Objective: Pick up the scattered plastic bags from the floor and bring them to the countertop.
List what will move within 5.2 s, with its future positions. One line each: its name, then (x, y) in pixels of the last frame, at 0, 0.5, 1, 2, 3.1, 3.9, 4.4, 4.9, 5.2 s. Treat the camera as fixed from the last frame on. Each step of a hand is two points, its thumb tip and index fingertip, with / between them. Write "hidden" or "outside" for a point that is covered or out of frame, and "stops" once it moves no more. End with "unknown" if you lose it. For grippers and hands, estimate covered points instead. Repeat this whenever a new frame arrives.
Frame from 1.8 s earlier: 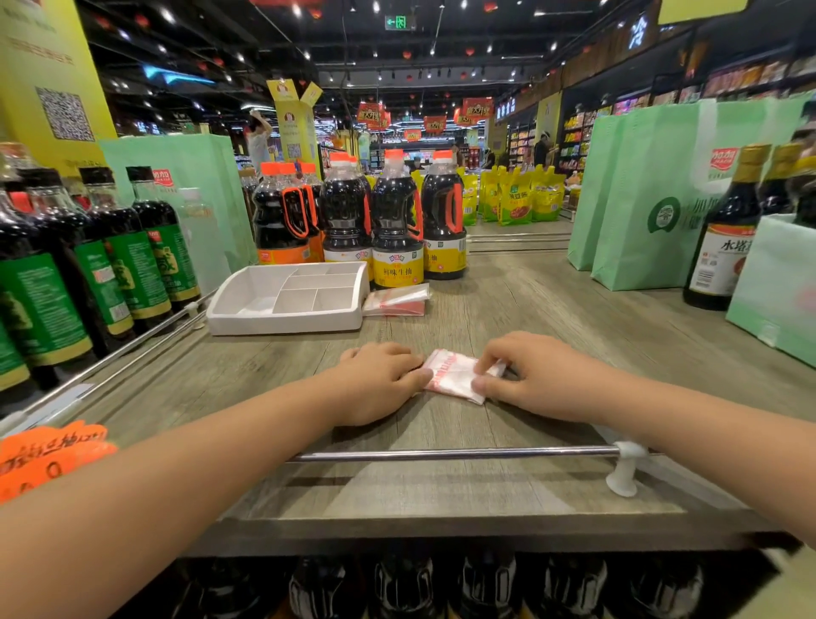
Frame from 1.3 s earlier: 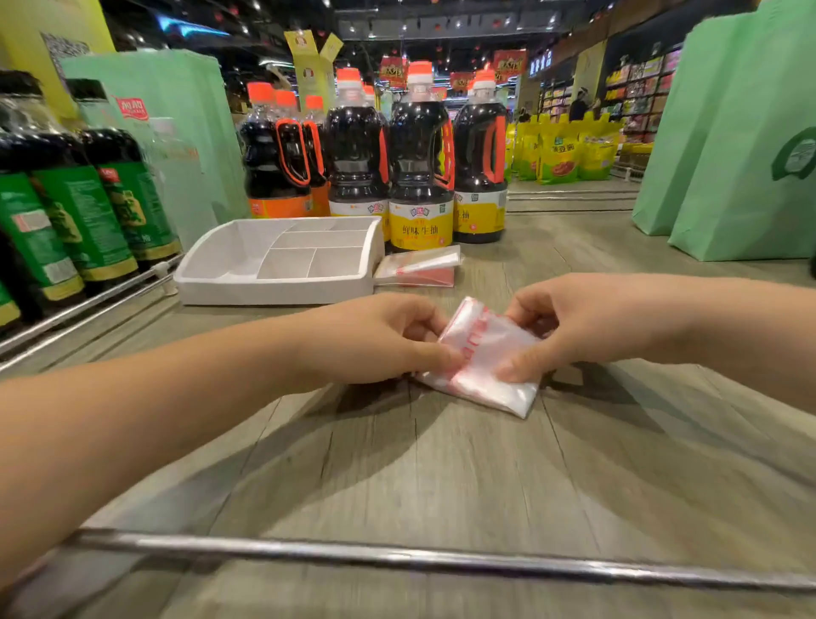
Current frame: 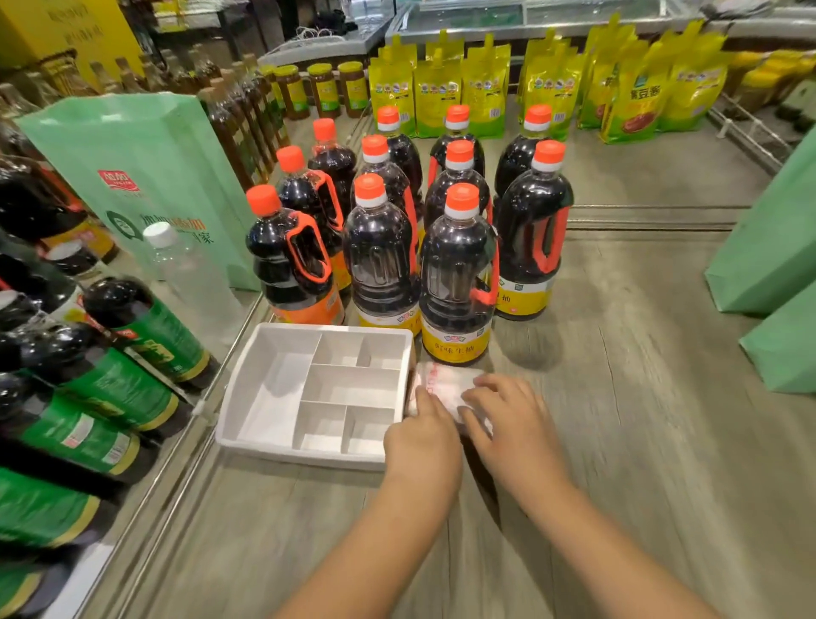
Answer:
left hand: (431, 424)/(428, 376) (439, 434)/(439, 394) outside unknown
right hand: (466, 414)/(469, 395) (486, 426)/(477, 395) outside unknown

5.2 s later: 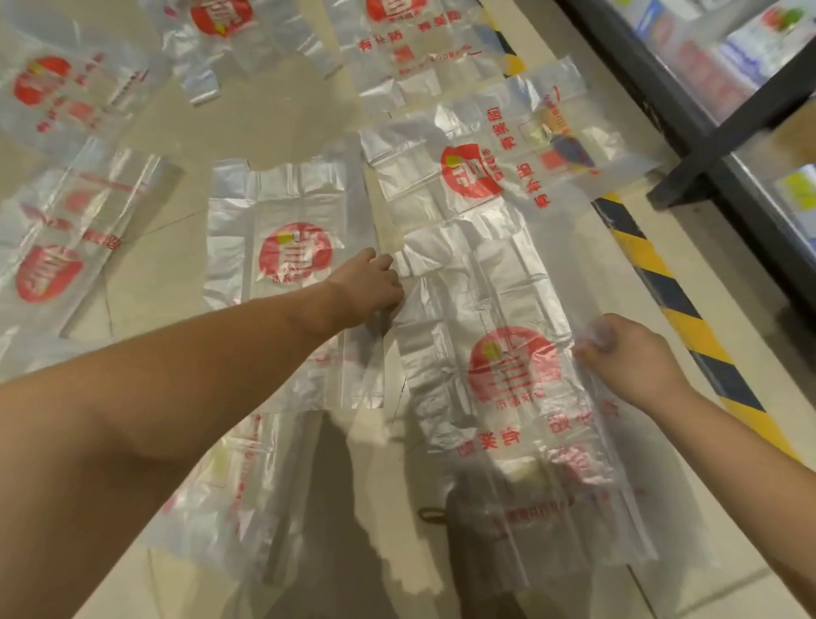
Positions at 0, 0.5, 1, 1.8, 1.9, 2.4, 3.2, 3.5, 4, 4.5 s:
clear plastic bag with red logo: (525, 406) (616, 327) hidden hidden hidden hidden hidden hidden hidden hidden
clear plastic bag with red logo: (296, 278) (335, 316) hidden hidden hidden hidden hidden hidden hidden hidden
left hand: (371, 297)/(390, 294) (318, 209)/(319, 211) unknown
right hand: (581, 344)/(590, 348) (651, 240)/(641, 238) unknown

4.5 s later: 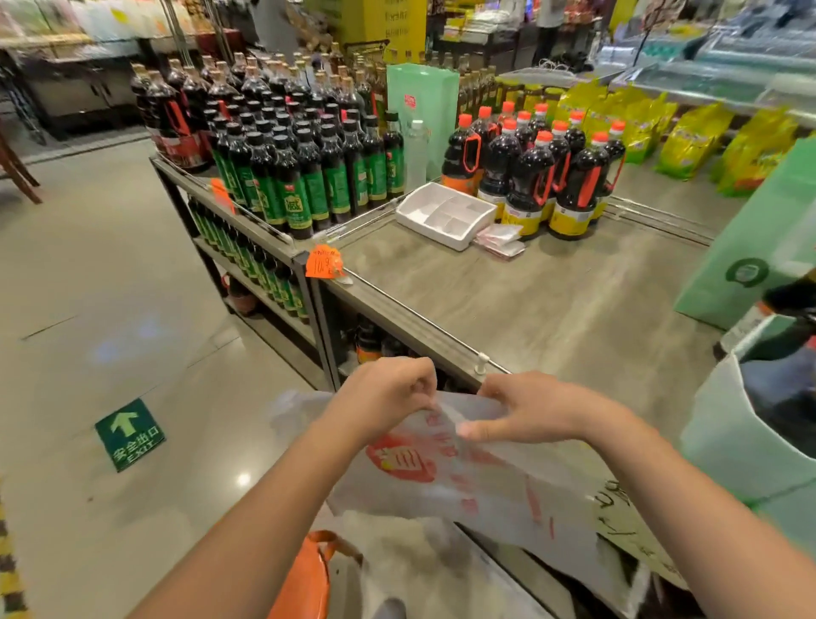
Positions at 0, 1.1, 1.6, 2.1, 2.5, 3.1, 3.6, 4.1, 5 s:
clear plastic bag with red logo: (453, 472) (495, 289) (475, 288) (489, 294) (490, 290) (493, 289) (493, 289) (493, 289) hidden
clear plastic bag with red logo: (440, 479) (488, 291) (467, 286) (481, 292) (482, 289) (485, 288) (485, 288) (485, 288) hidden
left hand: (435, 403)/(426, 395) (467, 226)/(468, 227) (474, 253)/(466, 242) (462, 298)/(480, 276) (461, 301)/(479, 276) (460, 300)/(481, 276) (476, 297)/(496, 270) (642, 368)/(719, 344) unknown
right hand: (453, 429)/(476, 410) (566, 270)/(563, 265) (532, 285)/(542, 292) (557, 290)/(550, 290) (541, 290)/(554, 278) (517, 317)/(554, 309) (534, 301)/(563, 300) (658, 384)/(731, 396) unknown

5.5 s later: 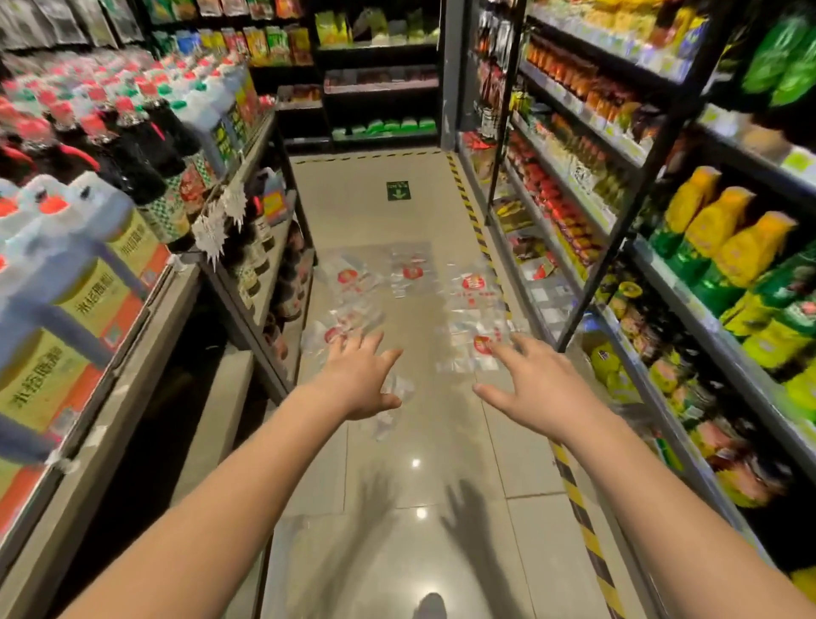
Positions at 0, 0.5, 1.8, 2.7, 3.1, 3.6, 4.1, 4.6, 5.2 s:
clear plastic bag with red logo: (385, 402) (385, 402) (385, 402) (367, 397) (388, 367) (407, 347) (407, 348) (400, 340) (372, 258)
clear plastic bag with red logo: (485, 345) (485, 345) (485, 345) (485, 345) (485, 345) (485, 345) (492, 347) (475, 340) (443, 251)
left hand: (403, 390)/(401, 334) (383, 294)/(381, 262) (363, 337)/(365, 325) (371, 371)/(377, 370) (384, 347)/(383, 349) (402, 332)/(400, 334) (398, 333)/(396, 335) (390, 329)/(389, 331) (354, 255)/(359, 254)
right hand: (472, 375)/(484, 333) (423, 267)/(425, 248) (391, 324)/(394, 316) (403, 359)/(404, 352) (439, 340)/(443, 333) (483, 329)/(484, 320) (484, 336)/(488, 324) (475, 324)/(480, 319) (451, 238)/(451, 238)

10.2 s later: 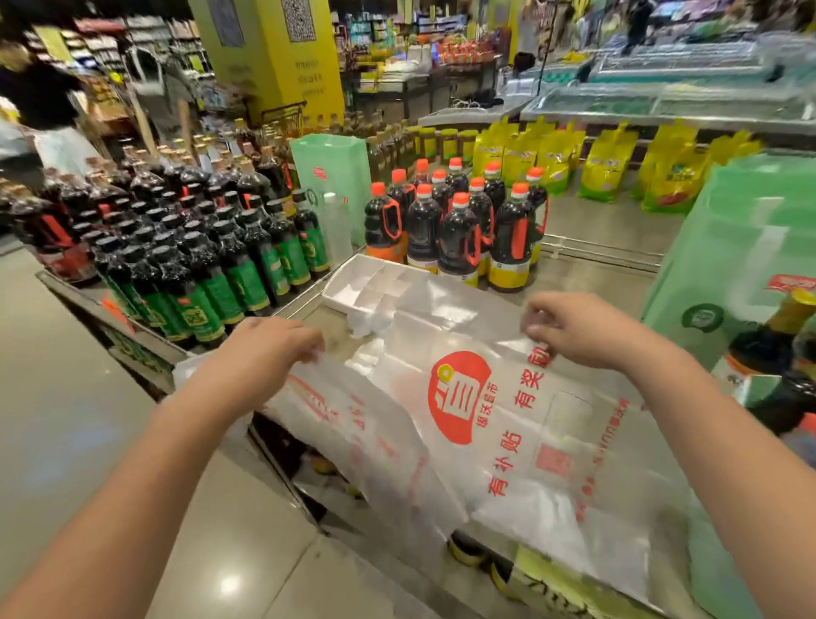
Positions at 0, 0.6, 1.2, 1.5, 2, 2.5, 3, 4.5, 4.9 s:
clear plastic bag with red logo: (351, 434) (366, 404) (414, 398) (436, 398) (442, 408) (454, 422) (450, 423) (460, 423) (460, 423)
clear plastic bag with red logo: (507, 424) (481, 377) (513, 361) hidden hidden hidden hidden hidden hidden
left hand: (282, 348)/(321, 351) (344, 310)/(361, 315) (419, 315)/(417, 309) (443, 318)/(439, 311) (423, 321)/(418, 314) (414, 336)/(418, 323) (409, 328)/(419, 317) (418, 393)/(437, 351) (433, 381)/(444, 341)
right hand: (526, 330)/(525, 330) (482, 337)/(485, 336) (455, 316)/(446, 320) (455, 314)/(462, 326) (488, 339)/(501, 342) (534, 366)/(536, 366) (534, 361)/(534, 368) (528, 378)/(540, 357) (532, 387)/(545, 369)

